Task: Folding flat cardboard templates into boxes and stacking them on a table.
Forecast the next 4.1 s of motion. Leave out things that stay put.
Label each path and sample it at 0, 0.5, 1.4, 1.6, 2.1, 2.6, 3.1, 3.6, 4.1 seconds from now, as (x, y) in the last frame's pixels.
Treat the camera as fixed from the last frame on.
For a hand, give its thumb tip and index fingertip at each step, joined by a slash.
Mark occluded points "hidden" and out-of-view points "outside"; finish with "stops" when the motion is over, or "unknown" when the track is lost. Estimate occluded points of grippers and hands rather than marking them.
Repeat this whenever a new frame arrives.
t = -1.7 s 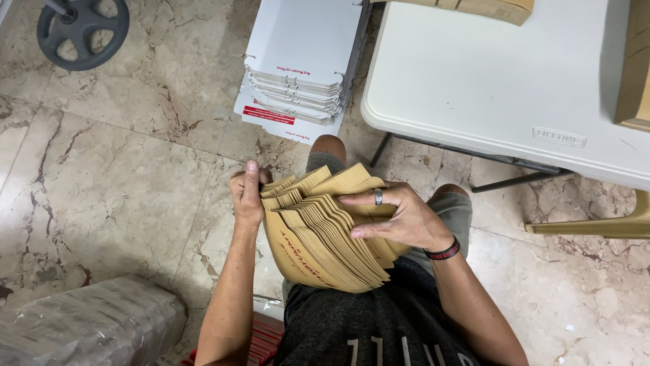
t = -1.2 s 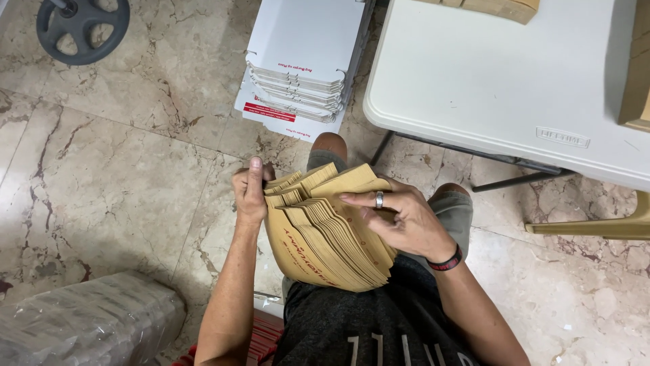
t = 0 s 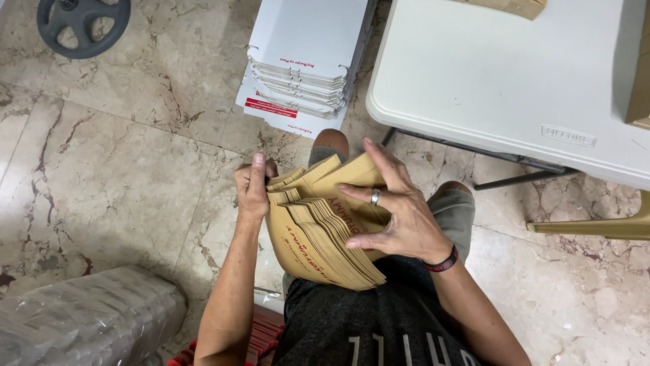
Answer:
right hand: (347, 243)/(340, 195) (349, 241)/(342, 193) (343, 252)/(336, 199) (343, 249)/(335, 197) (350, 224)/(338, 186) (337, 247)/(332, 195) (339, 250)/(329, 197) (337, 249)/(328, 197) (353, 211)/(326, 193)

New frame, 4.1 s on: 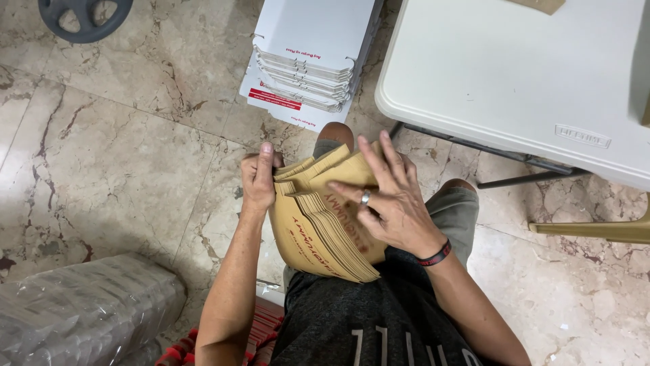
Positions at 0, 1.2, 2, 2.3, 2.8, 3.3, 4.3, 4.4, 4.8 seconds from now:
left hand: (268, 147)/(280, 177) (274, 145)/(284, 176) (273, 146)/(284, 177) (271, 146)/(283, 177) (277, 142)/(286, 171) (273, 146)/(285, 176) (282, 142)/(293, 170) (283, 142)/(294, 169) (281, 142)/(290, 174)
right hand: (360, 205)/(333, 185) (359, 208)/(336, 177) (341, 240)/(333, 190) (340, 236)/(331, 189) (336, 242)/(328, 192) (337, 248)/(327, 195) (335, 247)/(330, 196) (335, 248)/(330, 195) (351, 225)/(341, 165)

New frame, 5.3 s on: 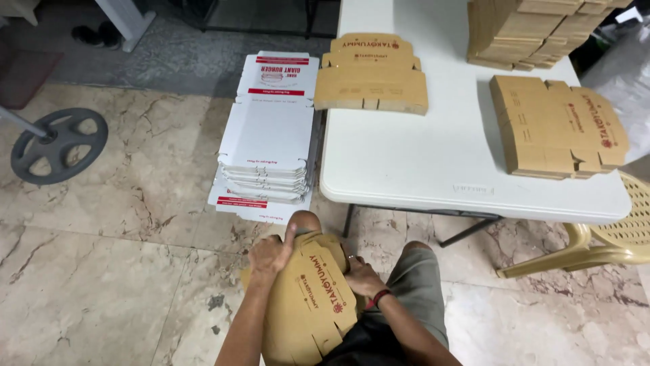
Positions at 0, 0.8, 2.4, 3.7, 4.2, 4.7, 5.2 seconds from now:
bundle of brown cardboard box templates: (308, 297) (324, 275) (371, 164) (365, 156) stops
bundle of brown cardboard box templates: (559, 124) (559, 124) (559, 124) (556, 130) (543, 131) (540, 133) (556, 121)
left hand: (292, 223)/(282, 258) (291, 288)/(275, 273) (229, 211)/(235, 189) (545, 112)/(506, 111) (537, 122)/(504, 119) (528, 128)/(495, 117) (531, 122)/(500, 115)
right hand: (331, 275)/(341, 243) (352, 274)/(357, 255) (398, 185)/(373, 186) (606, 126)/(617, 130) (583, 129)/(606, 126) (591, 126)/(611, 121) (613, 89)/(610, 104)

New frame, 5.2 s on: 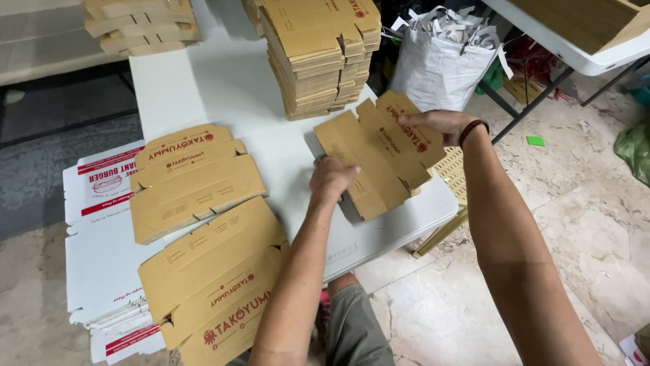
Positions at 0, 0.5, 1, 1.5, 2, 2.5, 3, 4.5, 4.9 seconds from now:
bundle of brown cardboard box templates: (379, 153) (351, 196) (344, 200) (344, 201) (414, 190) outside outside outside outside
left hand: (359, 167)/(335, 163) (304, 188)/(274, 126) (302, 192)/(292, 146) (299, 189)/(292, 150) (239, 238)/(255, 186) outside outside outside outside
right hand: (401, 121)/(408, 125) (328, 182)/(348, 153) (375, 210)/(396, 174) (318, 209)/(356, 171) (478, 217)/(446, 158) (298, 342)/(317, 350) outside outside outside

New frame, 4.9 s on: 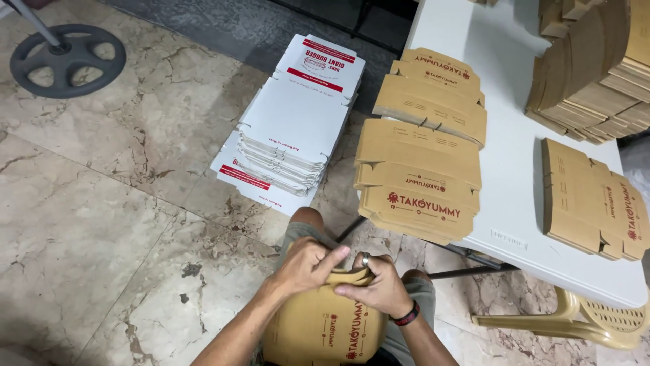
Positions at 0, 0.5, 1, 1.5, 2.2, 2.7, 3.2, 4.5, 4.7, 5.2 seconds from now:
bundle of brown cardboard box templates: (325, 320) (328, 310) (325, 306) (324, 309) (332, 311) (328, 309) (328, 311) (323, 301) (322, 307) (313, 317)
left hand: (347, 251)/(314, 277) (344, 238)/(321, 266) (335, 238)/(314, 264) (323, 230)/(305, 262) (327, 238)/(305, 264) (315, 241)/(289, 262) (317, 236)/(294, 263) (270, 230)/(267, 265) (261, 229)/(263, 266) (241, 238)/(246, 276)
right hand: (335, 290)/(357, 281) (329, 283)/(340, 269) (328, 275)/(335, 258) (326, 281)/(355, 270) (324, 280)/(353, 267) (322, 286)/(350, 272) (315, 281)/(343, 275) (392, 285)/(378, 264) (369, 304)/(364, 286) (352, 322)/(350, 315)

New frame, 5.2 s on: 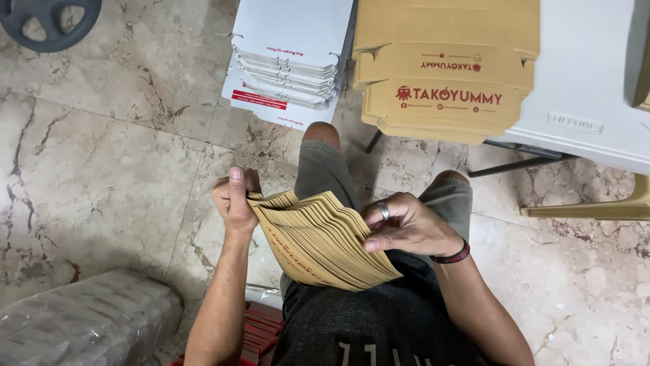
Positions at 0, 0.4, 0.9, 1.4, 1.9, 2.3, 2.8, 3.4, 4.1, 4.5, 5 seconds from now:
bundle of brown cardboard box templates: (323, 242) (320, 245) (325, 247) (325, 226) (327, 230) stops
left hand: (237, 170)/(254, 206) (233, 173)/(252, 208) (235, 173)/(254, 207) (243, 160)/(258, 196) (241, 162)/(256, 197) (240, 165)/(256, 199) (243, 163)/(259, 198) stops
right hand: (362, 245)/(359, 238) (362, 249)/(357, 239) (354, 237)/(370, 248) (363, 227)/(354, 215) (360, 235)/(351, 221) (359, 232)/(352, 226) (358, 219)/(348, 206) (353, 240)/(340, 216) (357, 219)/(341, 183) (344, 250)/(330, 210) (351, 244)/(336, 212)

